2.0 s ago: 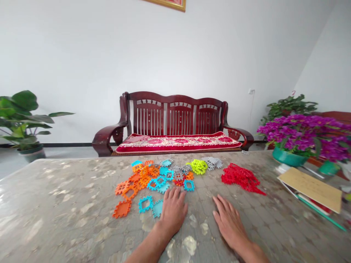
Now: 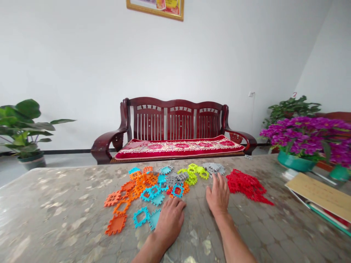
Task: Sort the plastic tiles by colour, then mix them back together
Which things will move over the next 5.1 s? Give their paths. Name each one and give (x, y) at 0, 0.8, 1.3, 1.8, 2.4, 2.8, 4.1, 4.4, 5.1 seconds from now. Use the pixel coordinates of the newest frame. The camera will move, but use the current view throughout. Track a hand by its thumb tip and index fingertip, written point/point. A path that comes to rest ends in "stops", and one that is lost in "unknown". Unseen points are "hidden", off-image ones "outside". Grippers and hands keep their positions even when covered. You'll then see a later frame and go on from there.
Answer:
small bunch of red tiles: (231, 186) (227, 186) (219, 186) (214, 186) (206, 188) (183, 189) (186, 191) (185, 193) (183, 202)
left hand: (181, 212)/(187, 208) (180, 212)/(187, 209) (181, 212)/(187, 209) (181, 213)/(187, 209) (181, 213)/(187, 209) (181, 212)/(187, 208) (181, 212)/(187, 206) (179, 212)/(186, 201) (177, 205)/(181, 193)
right hand: (212, 187)/(215, 176) (224, 187)/(230, 181) (217, 188)/(222, 182) (213, 186)/(217, 184) (216, 183)/(214, 186) (194, 185)/(190, 184) (195, 194)/(192, 187) (192, 198)/(189, 190) (185, 194)/(184, 188)

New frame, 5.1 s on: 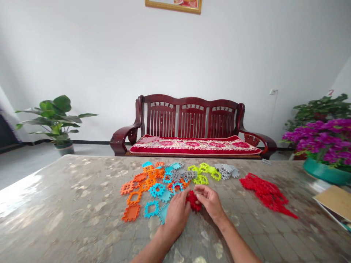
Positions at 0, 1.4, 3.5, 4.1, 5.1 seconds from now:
small bunch of red tiles: (194, 200) (191, 201) (159, 179) (151, 184) hidden
left hand: (187, 203)/(191, 191) (173, 182)/(171, 177) (155, 178)/(158, 175) (156, 178)/(160, 174) (189, 205)/(193, 198)
right hand: (197, 193)/(195, 187) (188, 207)/(185, 196) (208, 185)/(204, 180) (207, 186)/(203, 181) (265, 175)/(269, 174)

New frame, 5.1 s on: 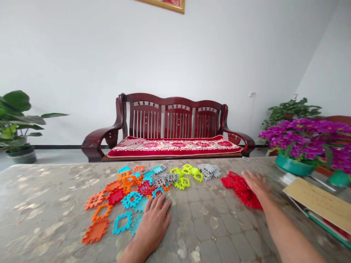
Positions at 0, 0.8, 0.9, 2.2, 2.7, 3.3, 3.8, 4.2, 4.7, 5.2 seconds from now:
pile of red plastic tiles: (243, 190) (200, 215) (197, 217) (186, 219) stops
bunch of grey plastic tiles: (209, 171) (209, 171) (209, 171) (207, 173) (199, 182) (182, 194) (178, 203) stops
left hand: (168, 213)/(173, 203) (173, 216)/(176, 202) (178, 227)/(181, 205) (164, 217)/(173, 208) (166, 216)/(172, 214) (168, 218)/(171, 215) (169, 221)/(174, 210) (143, 184)/(146, 176) (140, 168)/(137, 169) unknown
right hand: (244, 173)/(248, 171) (208, 187)/(207, 182) (220, 188)/(219, 183) (202, 167)/(206, 164) (199, 176)/(201, 172) (199, 174)/(197, 172) (200, 189)/(198, 185) (201, 189)/(199, 187) (198, 192)/(196, 187) (195, 191)/(194, 187)

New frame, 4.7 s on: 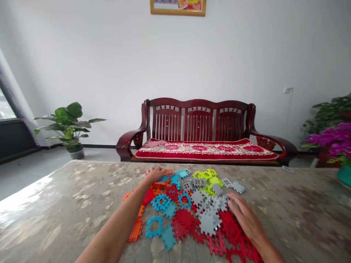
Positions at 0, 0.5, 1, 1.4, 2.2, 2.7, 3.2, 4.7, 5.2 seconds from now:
pile of red plastic tiles: (217, 230) (217, 230) (217, 230) (217, 230) (230, 234) (212, 230) (203, 232) stops
bunch of grey plastic tiles: (209, 210) (209, 210) (209, 210) (209, 210) (218, 207) (206, 204) (206, 213) stops
pile of orange and blue tiles: (156, 197) (157, 200) (157, 205) (154, 212) (154, 212) (154, 212) (152, 213) (153, 206) (153, 206)
right hand: (230, 204)/(226, 197) (226, 202)/(224, 197) (230, 200)/(225, 195) (231, 202)/(230, 196) (223, 203)/(221, 198) (213, 208)/(209, 188) (222, 204)/(217, 194) (216, 171)/(215, 167) (201, 175)/(203, 178)

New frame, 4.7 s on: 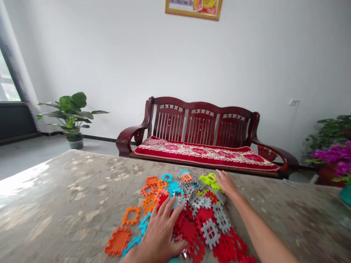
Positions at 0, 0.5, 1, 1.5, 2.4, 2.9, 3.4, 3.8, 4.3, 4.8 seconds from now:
pile of red plastic tiles: (202, 230) (202, 230) (202, 230) (202, 230) (202, 230) (202, 230) (202, 230) (202, 230) outside outside
bunch of grey plastic tiles: (208, 213) (208, 213) (208, 213) (208, 213) (208, 213) (208, 213) (208, 213) (208, 213) (221, 246) (208, 244)
bunch of lime green tiles: (210, 182) (202, 184) (200, 188) (191, 203) (190, 216) (190, 216) (190, 216) (190, 216) (193, 239) (190, 229)
pile of orange and blue tiles: (149, 202) (149, 202) (149, 202) (149, 202) (149, 202) (149, 202) (144, 213) (144, 215) (145, 228) (152, 230)
left hand: (179, 244)/(185, 206) (188, 254)/(187, 206) (185, 239)/(186, 206) (164, 214)/(169, 198) (181, 226)/(182, 211) (180, 223)/(184, 208) (146, 178)/(145, 174) (155, 181)/(155, 181) (148, 223)/(151, 191) (155, 218)/(166, 193)
right hand: (215, 176)/(214, 172) (200, 179)/(202, 182) (197, 184)/(194, 187) (182, 187)/(178, 186) (176, 181)/(177, 177) (184, 197)/(181, 190) (236, 186)/(235, 184) (214, 192)/(212, 188) outside/(228, 214) (216, 257)/(211, 212)

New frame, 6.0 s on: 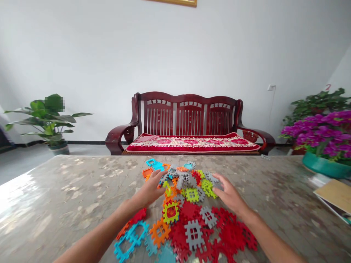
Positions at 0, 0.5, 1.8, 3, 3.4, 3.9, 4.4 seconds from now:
pile of red plastic tiles: (206, 232) (199, 236) (203, 236) (208, 243) (205, 243) (202, 230) (195, 224)
pile of orange and blue tiles: (152, 212) (151, 215) (153, 193) stops
left hand: (162, 188)/(169, 172) outside/(145, 213) (182, 223)/(192, 196) (191, 256)/(200, 250) (193, 248)/(196, 239) (178, 222)/(186, 216) (211, 255)/(215, 244)
right hand: (214, 189)/(211, 175) (215, 216)/(214, 200) (186, 189)/(182, 187) (191, 209)/(191, 212) (185, 213)/(187, 221) (181, 207)/(179, 207) (195, 190)/(192, 188)

